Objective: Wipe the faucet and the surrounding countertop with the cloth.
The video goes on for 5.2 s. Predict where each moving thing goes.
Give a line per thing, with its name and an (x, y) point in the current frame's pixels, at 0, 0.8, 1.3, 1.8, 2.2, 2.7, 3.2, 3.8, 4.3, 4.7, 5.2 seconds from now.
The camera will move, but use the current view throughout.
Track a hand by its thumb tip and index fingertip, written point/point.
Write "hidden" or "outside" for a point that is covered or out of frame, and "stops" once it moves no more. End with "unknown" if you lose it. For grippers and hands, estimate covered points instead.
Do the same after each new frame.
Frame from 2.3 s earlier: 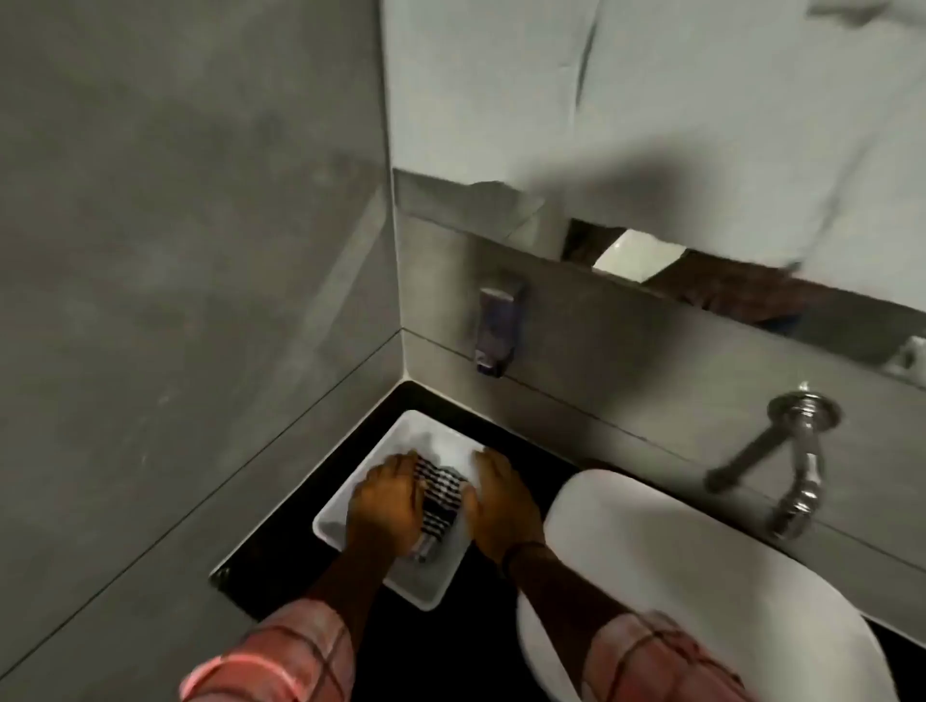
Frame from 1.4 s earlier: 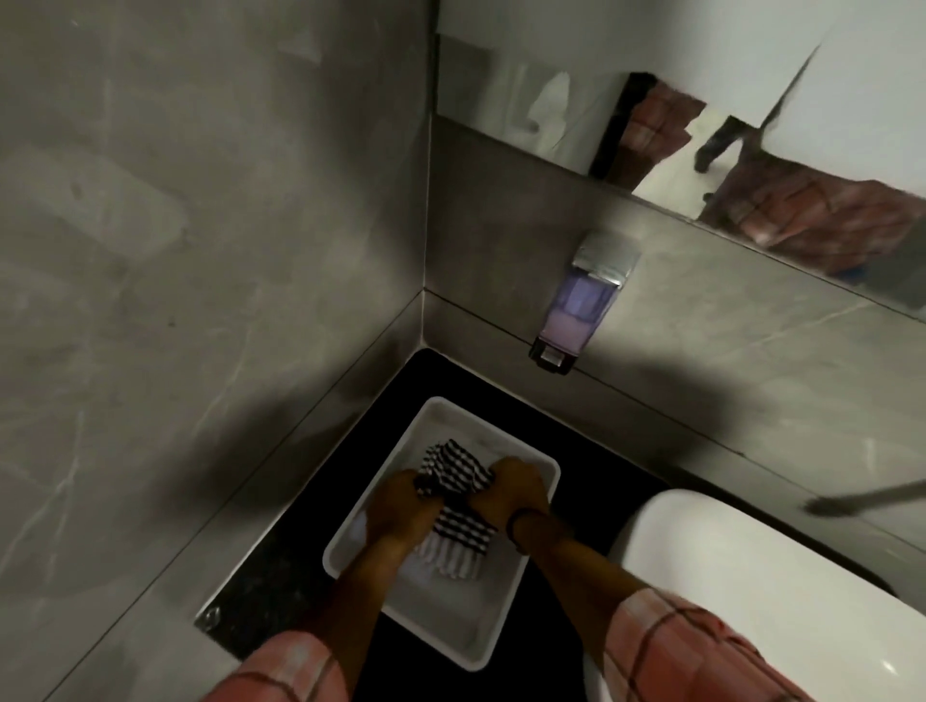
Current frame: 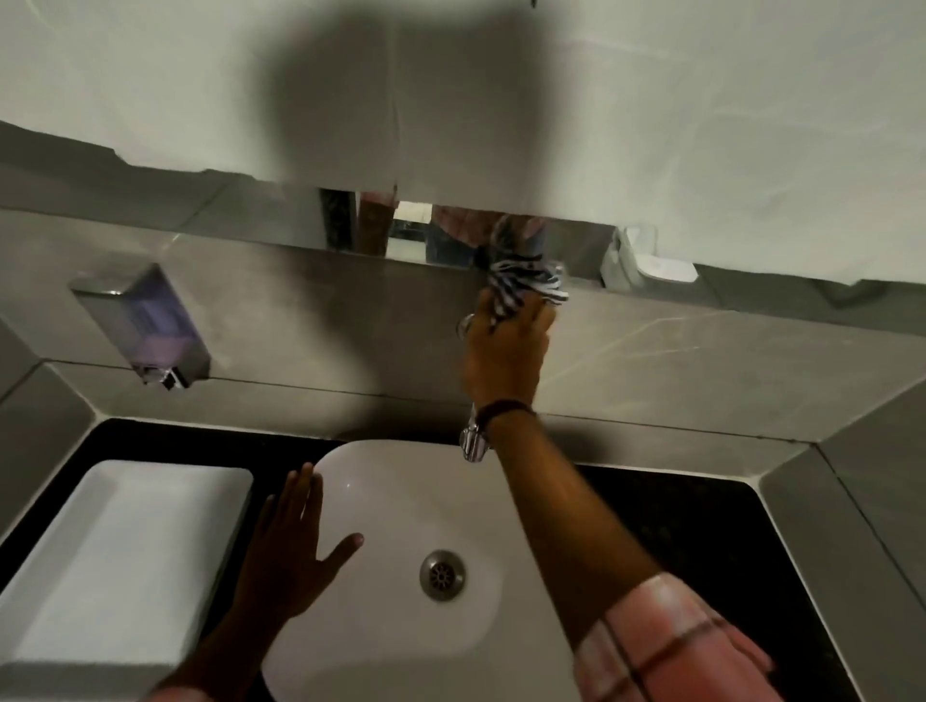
black and white checkered cloth: (522, 285) (491, 329) (483, 349) (463, 378) (502, 380) (470, 340) (447, 332) (448, 329) (470, 385) (478, 387) (466, 383)
left hand: (355, 536)/(312, 476) (348, 522)/(314, 472) (348, 521)/(315, 473) (353, 524)/(317, 473) (352, 526)/(316, 473) (350, 522)/(314, 476) (345, 520)/(313, 474) (343, 520)/(312, 473) (349, 521)/(314, 473) (350, 523)/(316, 473) (344, 517)/(315, 473)
right hand: (487, 297)/(520, 288) (454, 356)/(473, 350) (457, 324)/(468, 323) (521, 344)/(462, 357) (529, 323)/(483, 348) (462, 388)/(461, 344) (432, 364)/(455, 366) (430, 377)/(478, 367) (473, 325)/(458, 334) (488, 337)/(473, 343) (474, 352)/(468, 356)

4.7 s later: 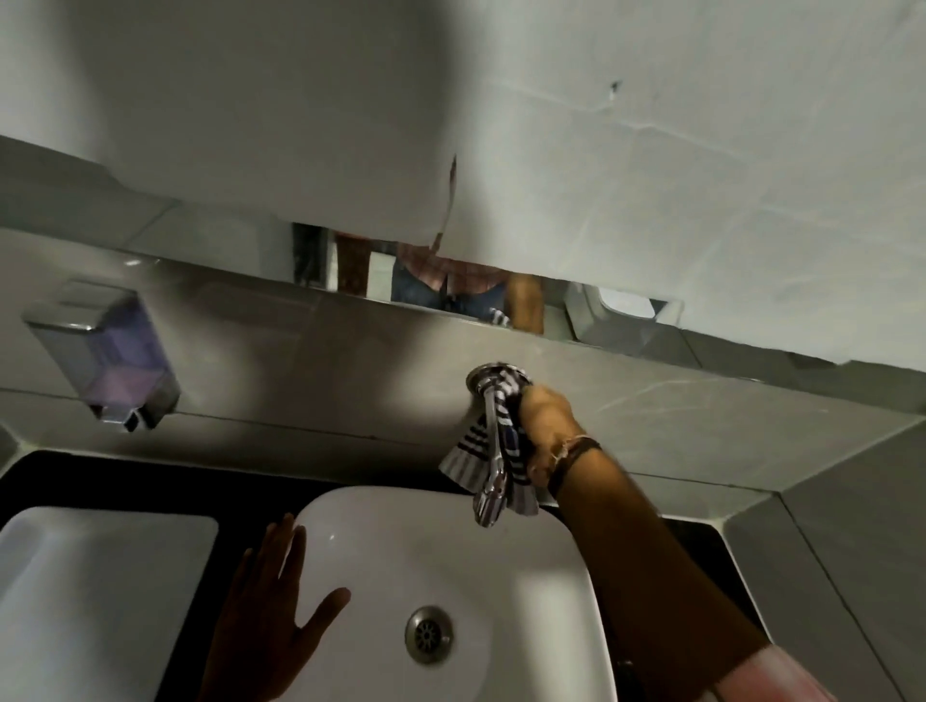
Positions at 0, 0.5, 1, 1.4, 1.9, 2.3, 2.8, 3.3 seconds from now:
black and white checkered cloth: (491, 444) (481, 441) (484, 451) (480, 465) (485, 467) (484, 436) (495, 474) (483, 492)
right hand: (503, 392)/(485, 396) (488, 406)/(485, 413) (475, 435)/(490, 436) (478, 424)/(485, 437) (475, 426)/(478, 432) (474, 396)/(485, 409) (485, 481)/(495, 473) (478, 487)/(491, 485)

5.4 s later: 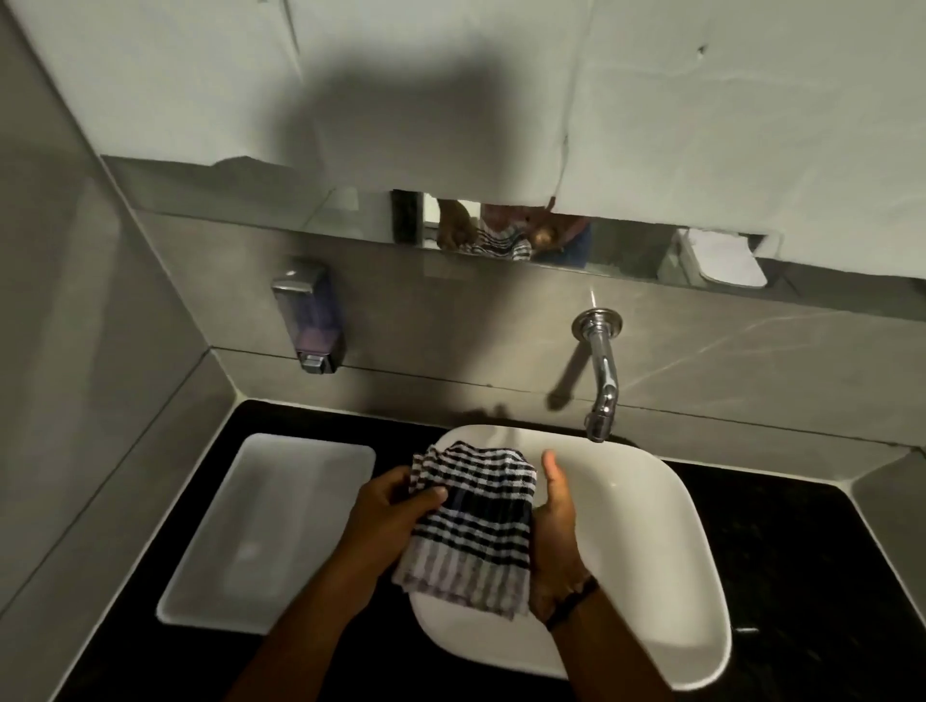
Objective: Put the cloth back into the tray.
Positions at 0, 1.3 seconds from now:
black and white checkered cloth: (470, 524) (290, 530)
left hand: (446, 491)/(444, 473) (262, 521)/(273, 496)
right hand: (528, 451)/(449, 472) (321, 490)/(345, 469)

